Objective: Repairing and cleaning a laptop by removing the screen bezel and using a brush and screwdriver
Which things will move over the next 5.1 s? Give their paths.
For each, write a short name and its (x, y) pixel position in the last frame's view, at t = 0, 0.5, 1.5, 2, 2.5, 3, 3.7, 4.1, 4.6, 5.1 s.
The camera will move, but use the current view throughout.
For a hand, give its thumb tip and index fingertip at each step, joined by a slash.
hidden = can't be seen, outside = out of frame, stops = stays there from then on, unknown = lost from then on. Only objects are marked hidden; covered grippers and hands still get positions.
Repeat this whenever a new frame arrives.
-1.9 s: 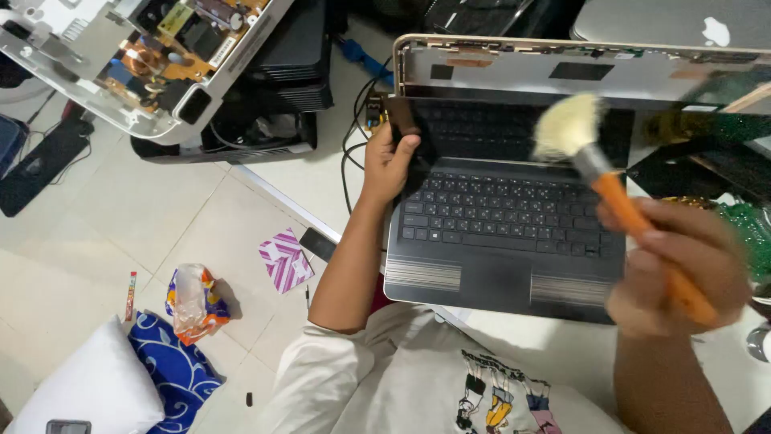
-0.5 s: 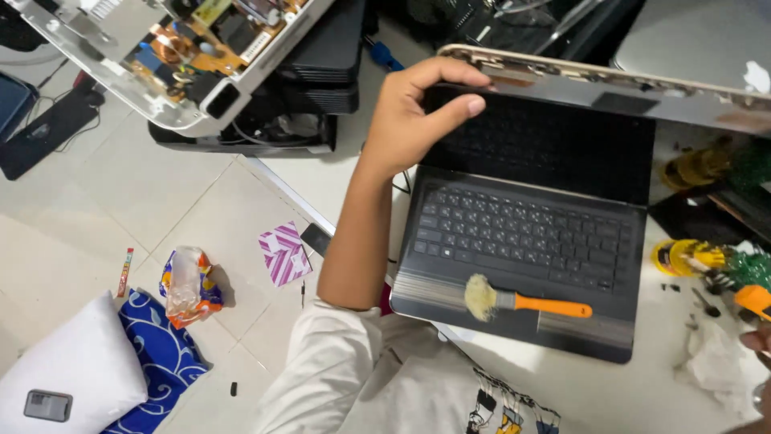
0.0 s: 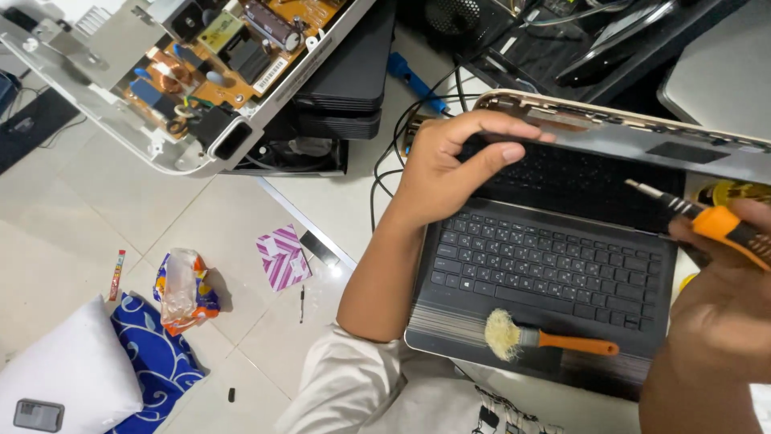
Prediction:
orange and black screwdriver: (725, 227) (723, 221) (700, 208) (684, 204) (667, 198) (648, 189) (619, 188) (607, 190) (594, 235) (656, 346)
black laptop screen panel: (602, 181) (611, 178) (624, 191) (606, 194) (590, 192) (566, 190) (547, 196) (545, 201) (544, 202) (614, 257)
left hand: (522, 148)/(536, 135) (523, 159)/(537, 146) (533, 171)/(536, 161) (535, 171)/(537, 161) (536, 173)/(538, 160) (537, 172)/(540, 156) (534, 175)/(538, 158) (520, 177)/(534, 158) (481, 195)/(525, 193) (478, 237)/(521, 230)
right hand: outside/(752, 210) outside/(743, 203) (756, 223)/(730, 219) (728, 202)/(705, 199) (694, 181)/(684, 186) (661, 178)/(669, 175) (604, 176)/(668, 170) (580, 189)/(664, 173) (575, 246)/(656, 219) (704, 347)/(614, 293)

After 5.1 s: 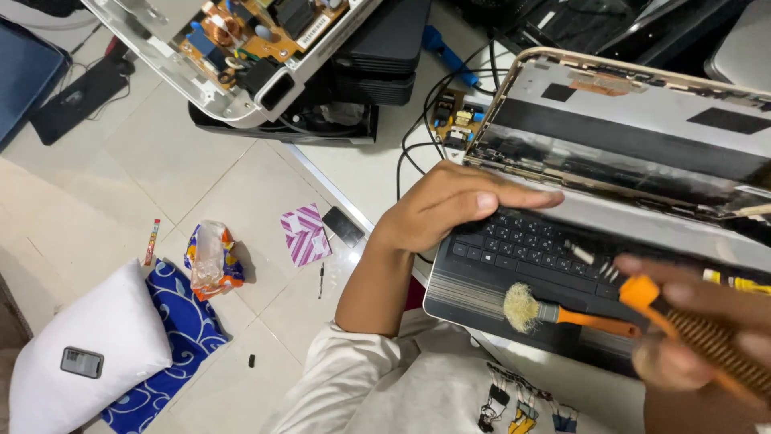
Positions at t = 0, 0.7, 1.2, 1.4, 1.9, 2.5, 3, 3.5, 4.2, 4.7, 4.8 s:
orange and black screwdriver: (677, 323) (596, 360) (598, 360) (587, 363) (571, 365) (553, 357) (567, 355) (576, 353) (546, 355) (576, 345) (581, 344)
black laptop screen panel: (638, 223) (620, 241) (615, 243) (615, 244) (611, 245) (612, 244) (610, 242) (606, 248) stops
left hand: (501, 200)/(545, 197) (475, 245)/(524, 241) (475, 249)/(521, 244) (476, 257)/(520, 251) (474, 272)/(514, 253) (474, 269)/(514, 253) (474, 271)/(513, 256) (479, 288)/(513, 254) (481, 308)/(498, 249) (510, 298)/(511, 271) (511, 296)/(512, 271)
right hand: (728, 324)/(637, 270) (599, 380)/(604, 341) (591, 392)/(621, 352) (566, 393)/(605, 371) (552, 385)/(578, 359) (527, 377)/(553, 389) (556, 380)/(571, 354) (557, 378)/(581, 353) (544, 381)/(546, 353) (534, 343)/(596, 337) (537, 344)/(586, 329)

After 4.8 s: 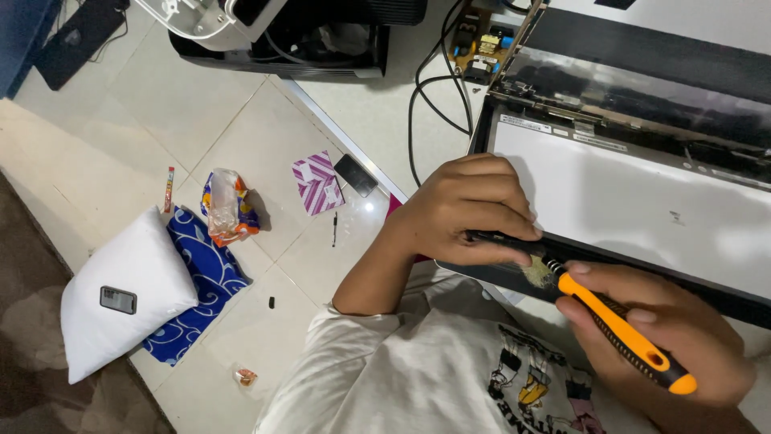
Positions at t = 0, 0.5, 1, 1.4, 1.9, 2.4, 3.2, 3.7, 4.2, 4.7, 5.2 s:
orange and black screwdriver: (612, 321) (675, 362) (574, 299) (687, 406) outside outside outside outside outside outside outside
black laptop screen panel: (651, 213) (662, 211) (677, 207) (676, 209) (750, 124) outside outside stops
left hand: (535, 264)/(539, 237) (546, 249)/(554, 230) (554, 236)/(564, 218) (564, 231)/(568, 218) (681, 66)/(680, 55) (756, 18)/outside outside outside outside outside outside
right hand: (560, 315)/(622, 306) (698, 378)/(671, 335) (565, 249)/(566, 248) (678, 344)/(654, 293) outside outside outside outside outside outside outside

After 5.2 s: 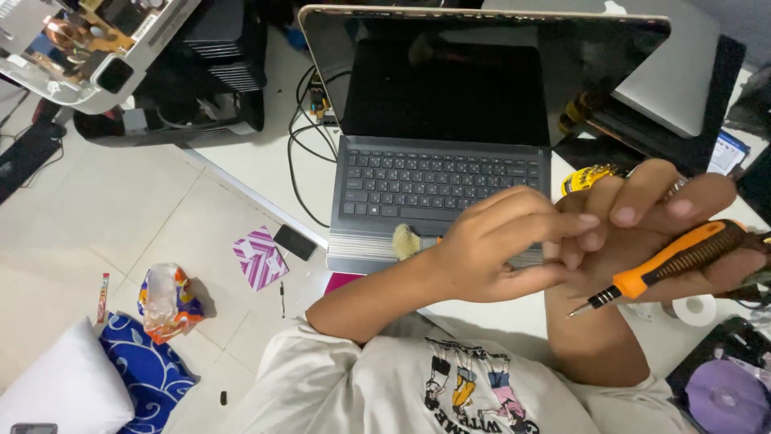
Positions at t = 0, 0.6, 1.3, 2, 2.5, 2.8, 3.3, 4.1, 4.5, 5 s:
orange and black screwdriver: (660, 265) (756, 215) (720, 110) (700, 87) (678, 83) (676, 83) (648, 90) (664, 87) (589, 95) (573, 94)
black laptop screen panel: (476, 78) (483, 80) (481, 87) (492, 94) (494, 94) (493, 95) (491, 94) (491, 93) (494, 96) (496, 86)
left hand: (577, 272)/(588, 225) (480, 88)/(468, 9) (473, 94)/(470, 40) (458, 71)/(470, 72) (465, 67)/(469, 68) (462, 66)/(470, 69) (463, 64)/(470, 72) (458, 63)/(469, 65) (475, 80)/(468, 69) (489, 94)/(491, 83)
right hand: (754, 254)/(672, 223) (763, 166)/(744, 193) (703, 96)/(762, 94) (687, 62)/(712, 68) (674, 60)/(741, 46) (668, 58)/(661, 76) (625, 70)/(702, 50) (644, 66)/(711, 59) (565, 80)/(625, 75) (560, 84)/(601, 74)

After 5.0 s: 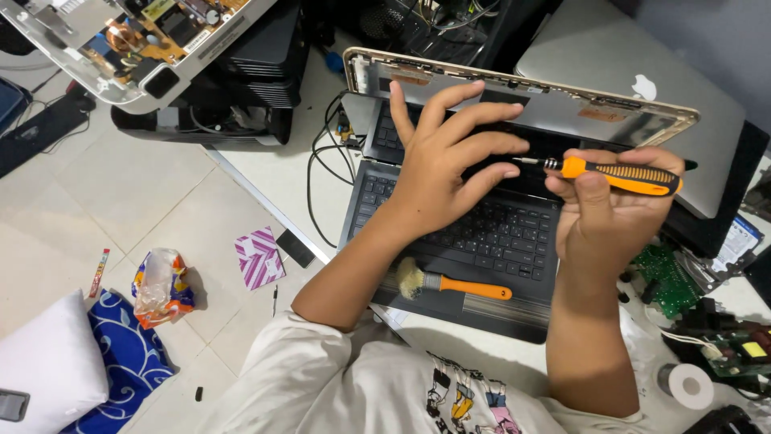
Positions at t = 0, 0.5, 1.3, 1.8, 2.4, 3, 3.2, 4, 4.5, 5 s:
orange and black screwdriver: (599, 172) (605, 178) (592, 185) (581, 172) (584, 182) (553, 226) (539, 236) (508, 254) (538, 260) (592, 222)
black laptop screen panel: (524, 151) (528, 150) (529, 147) (527, 142) (524, 139) stops
left hand: (518, 163)/(521, 152) (510, 155)/(513, 157) (508, 155)/(509, 157) (504, 158)/(512, 163) (483, 163)/(497, 162) (481, 166)/(487, 175) (480, 168)/(487, 178) (488, 167)/(474, 180) (486, 155)/(486, 165) (500, 171)/(492, 176)
right hand: (588, 162)/(629, 158) (592, 167)/(635, 162) (567, 175)/(621, 173) (585, 165)/(590, 154) (602, 188)/(585, 166) (547, 239)/(548, 209) (516, 249)/(529, 222) (466, 263)/(483, 242) (505, 276)/(516, 250) (594, 225)/(583, 209)

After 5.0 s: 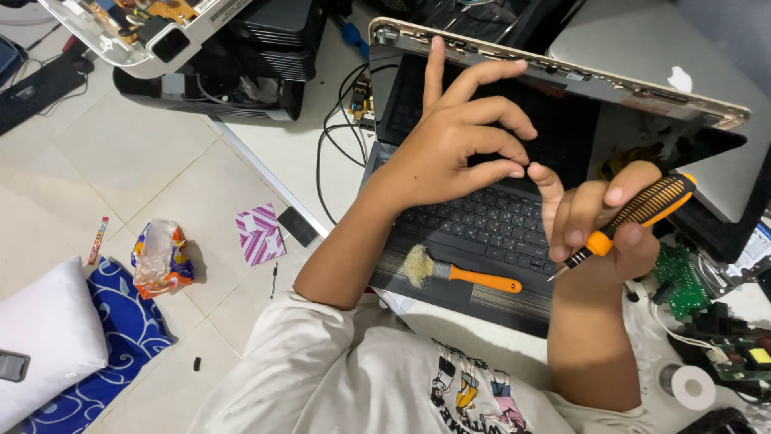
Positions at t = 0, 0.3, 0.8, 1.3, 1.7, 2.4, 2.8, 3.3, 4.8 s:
orange and black screwdriver: (624, 223) (618, 220) (591, 231) (568, 239) (590, 251) (618, 232) (620, 230) (603, 233) (584, 285)
black laptop screen panel: (557, 125) (557, 125) (558, 125) (555, 124) (554, 123) (552, 126) (556, 126) (554, 124) (512, 115)
left hand: (529, 162)/(518, 166) (516, 155)/(526, 162) (515, 151)/(515, 163) (513, 142)/(505, 156) (509, 126)/(506, 140) (528, 157)/(527, 162) (526, 152)/(523, 160) (519, 144)/(508, 157) (394, 123)/(369, 82)
right hand: (627, 226)/(616, 208) (615, 224)/(605, 204) (571, 240)/(572, 214) (539, 248)/(547, 221) (560, 261)/(564, 231) (613, 240)/(603, 218) (611, 234)/(605, 214) (592, 245)/(586, 216) (565, 267)/(568, 261)

